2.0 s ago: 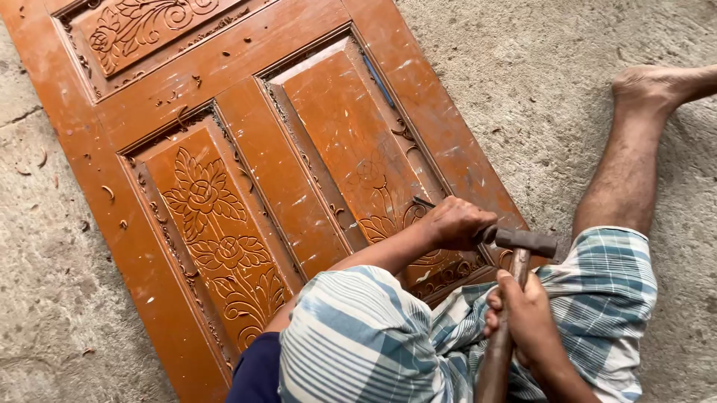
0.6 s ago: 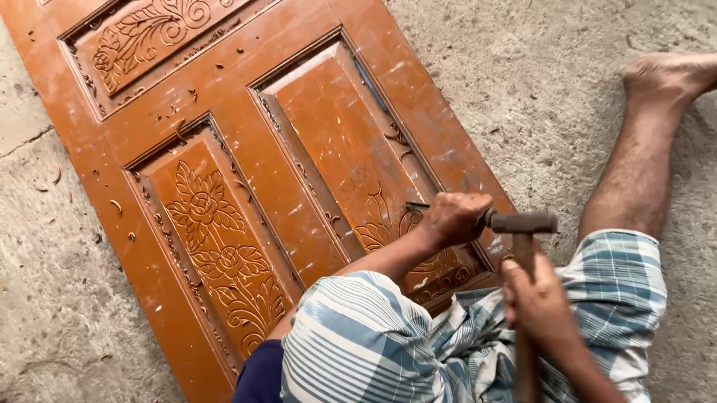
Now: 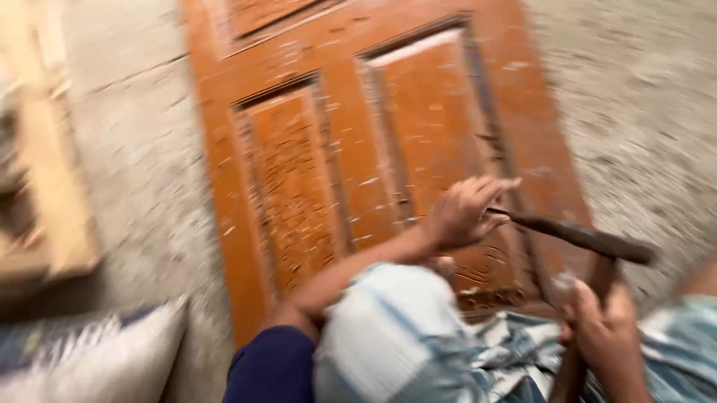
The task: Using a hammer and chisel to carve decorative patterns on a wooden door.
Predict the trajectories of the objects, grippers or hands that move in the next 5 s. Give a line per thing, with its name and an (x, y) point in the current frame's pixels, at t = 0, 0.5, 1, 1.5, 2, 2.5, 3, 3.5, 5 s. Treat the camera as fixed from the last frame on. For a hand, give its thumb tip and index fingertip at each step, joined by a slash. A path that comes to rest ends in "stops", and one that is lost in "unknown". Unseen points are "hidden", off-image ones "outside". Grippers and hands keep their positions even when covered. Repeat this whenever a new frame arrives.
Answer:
steel hammer with wooden handle: (596, 291) (601, 283) (606, 275) (612, 266) (619, 280) (665, 287) (669, 279) (664, 267) (661, 217)
carving chisel: (543, 226) (543, 226) (543, 226) (543, 226) (579, 210) (585, 200) (584, 201) (587, 202) (577, 171)
left hand: (507, 221)/(517, 182) (389, 316)/(388, 288) (390, 310)/(390, 283) (429, 191)/(428, 186) (585, 253)/(593, 247) (586, 251)/(568, 234) (590, 244)/(583, 238) (594, 245)/(574, 230) (607, 197)/(599, 195)
right hand: (578, 287)/(585, 300) (632, 203)/(619, 222) (623, 190)/(608, 205) (596, 256)/(598, 262) (602, 271)/(601, 276) (652, 278)/(642, 278) (645, 268)/(634, 275) (680, 255)/(671, 262) (641, 207)/(642, 220)

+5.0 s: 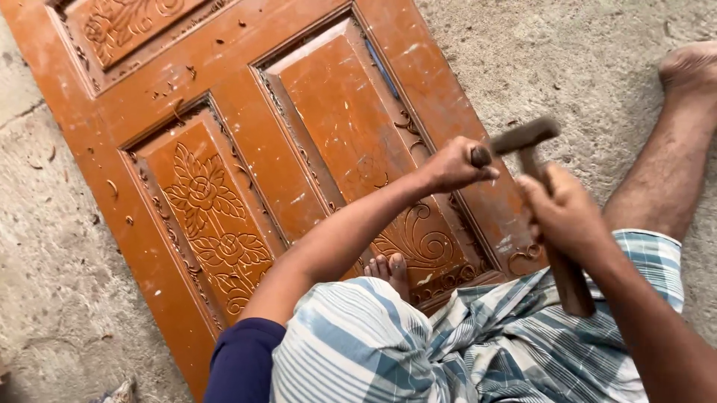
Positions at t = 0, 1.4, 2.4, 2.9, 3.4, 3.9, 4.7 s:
steel hammer with wooden handle: (541, 190) (545, 131) (514, 134) (499, 118) (492, 142) (484, 95) (455, 151)
carving chisel: (457, 170) (445, 167) (428, 164) (425, 163) (419, 165) (416, 166) (409, 167)
left hand: (497, 174)/(491, 173) (489, 157)/(470, 159) (469, 140)/(453, 148) (460, 133)/(450, 139) (451, 135)/(440, 143) (447, 134)/(434, 149) (432, 135)/(425, 140)
right hand: (523, 185)/(527, 195) (516, 127)/(517, 123) (490, 140)/(490, 134) (486, 96)/(495, 90) (459, 137)/(472, 139) (460, 91)/(464, 93) (437, 135)/(446, 111)

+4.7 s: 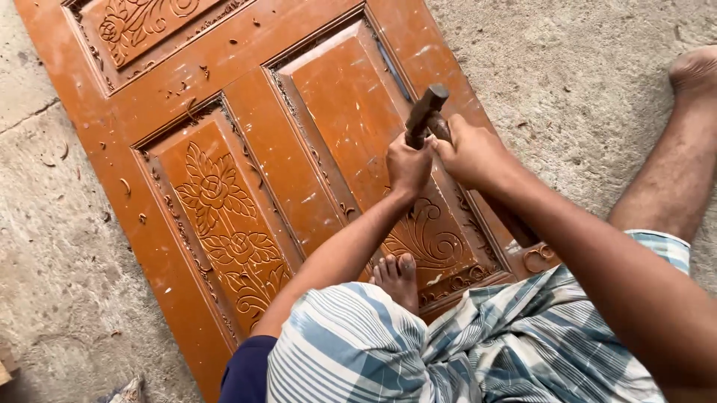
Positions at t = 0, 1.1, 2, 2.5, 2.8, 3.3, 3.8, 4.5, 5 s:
steel hammer with wooden handle: (457, 151) (472, 177) (475, 249) (468, 235) (417, 192) (370, 192) (283, 250) (405, 159) (362, 194)
carving chisel: (411, 168) (371, 171) (343, 189) (351, 201) (354, 205) (352, 209) hidden hidden hidden
left hand: (434, 136)/(427, 141) (384, 133)/(373, 136) (335, 167)/(335, 162) (347, 180)/(347, 179) (351, 184)/(351, 183) (356, 190)/(351, 189) (482, 124)/(478, 120) (471, 139)/(465, 134) (428, 194)/(419, 189)
right hand: (439, 135)/(448, 112) (454, 166)/(459, 170) (461, 237)/(464, 245) (449, 226)/(457, 231) (413, 209)/(412, 180) (359, 211)/(356, 176) (264, 258)/(258, 249) (373, 176)/(367, 161) (350, 205)/(331, 179)

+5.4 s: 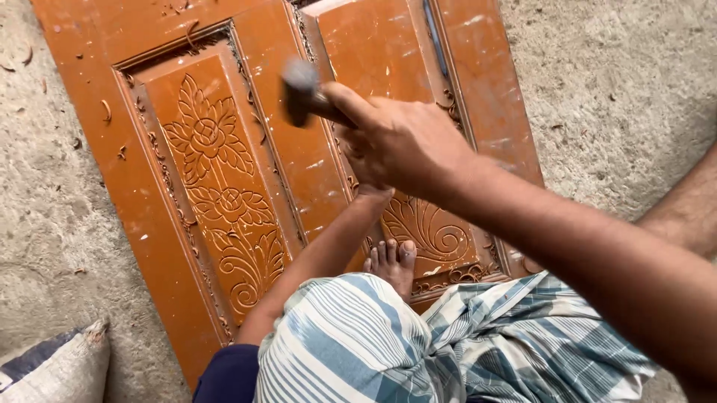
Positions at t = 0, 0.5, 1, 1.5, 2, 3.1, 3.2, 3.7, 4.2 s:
steel hammer with wooden handle: (353, 118) (405, 118) (378, 48) (435, 111) (464, 103) (489, 92) (477, 127) (506, 97) (500, 156)
carving chisel: hidden (378, 150) (389, 149) (404, 146) (412, 147) (423, 147) (423, 145) (428, 146) (433, 155)
left hand: (372, 133)/(360, 129) (381, 126)/(379, 120) (387, 120)/(393, 124) (420, 117)/(417, 123) (435, 117)/(430, 124) (449, 107)/(442, 118) (451, 107)/(443, 117) (462, 119)/(450, 129) (471, 127)/(456, 134)
right hand: (358, 133)/(347, 97) (378, 124)/(379, 100) (376, 76)/(386, 49) (427, 117)/(432, 96) (449, 118)/(454, 111) (468, 75)/(481, 62) (460, 119)/(467, 112) (484, 81)/(491, 74) (479, 131)/(481, 126)

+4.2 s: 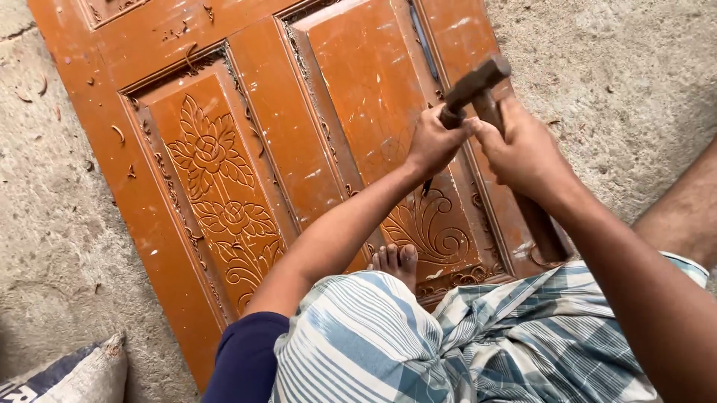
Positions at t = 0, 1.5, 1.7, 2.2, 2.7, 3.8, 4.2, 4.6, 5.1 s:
steel hammer with wooden handle: (504, 146) (501, 244) (501, 247) (499, 249) (533, 213) (506, 82) (486, 53) (473, 33) (444, 89)
carving chisel: (439, 149) (404, 123) (409, 124) (428, 126) (454, 128) (442, 121) (432, 122) (426, 122) (419, 131)
left hand: (477, 118)/(462, 127) (429, 103)/(427, 95) (431, 100)/(428, 95) (465, 112)/(457, 115) (502, 125)/(485, 129) (480, 92)/(464, 97) (464, 87)/(450, 96) (451, 87)/(444, 98) (434, 99)/(433, 95)
right hand: (481, 122)/(484, 117) (483, 232)/(486, 238) (484, 233)/(486, 239) (482, 235)/(484, 240) (520, 203)/(521, 201) (495, 87)/(502, 57) (472, 84)/(470, 56) (456, 65)/(462, 41) (438, 79)/(448, 56)

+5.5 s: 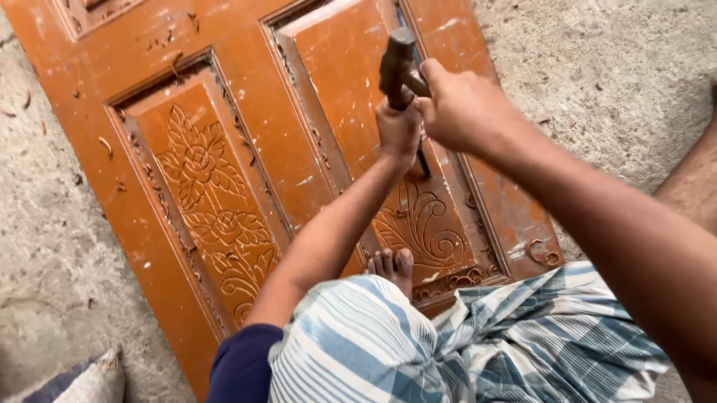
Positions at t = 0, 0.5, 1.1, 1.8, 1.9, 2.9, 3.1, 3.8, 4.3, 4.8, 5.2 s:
steel hammer with wooden handle: (431, 92) (432, 89) (454, 98) (515, 103) (532, 107) (540, 122) (534, 167) (500, 255) stops
carving chisel: (412, 134) (414, 136) (423, 136) (441, 137) (444, 141) (450, 146) (450, 150) (400, 95) (447, 129) (454, 143) (460, 145)
left hand: (418, 98)/(420, 101) (420, 100)/(421, 99) (439, 97)/(436, 107) (477, 104)/(464, 111) (481, 115)/(465, 123) (496, 134)/(482, 134) (496, 139)/(480, 140) (438, 91)/(425, 94) (494, 136)/(480, 134) (500, 153)/(482, 148) (506, 159)/(489, 151)
right hand: (426, 99)/(429, 73) (419, 78)/(423, 60) (449, 74)/(458, 51) (505, 84)/(524, 61) (504, 106)/(508, 105) (514, 121)/(518, 121) (513, 155)/(520, 159) (484, 230)/(486, 237) stops

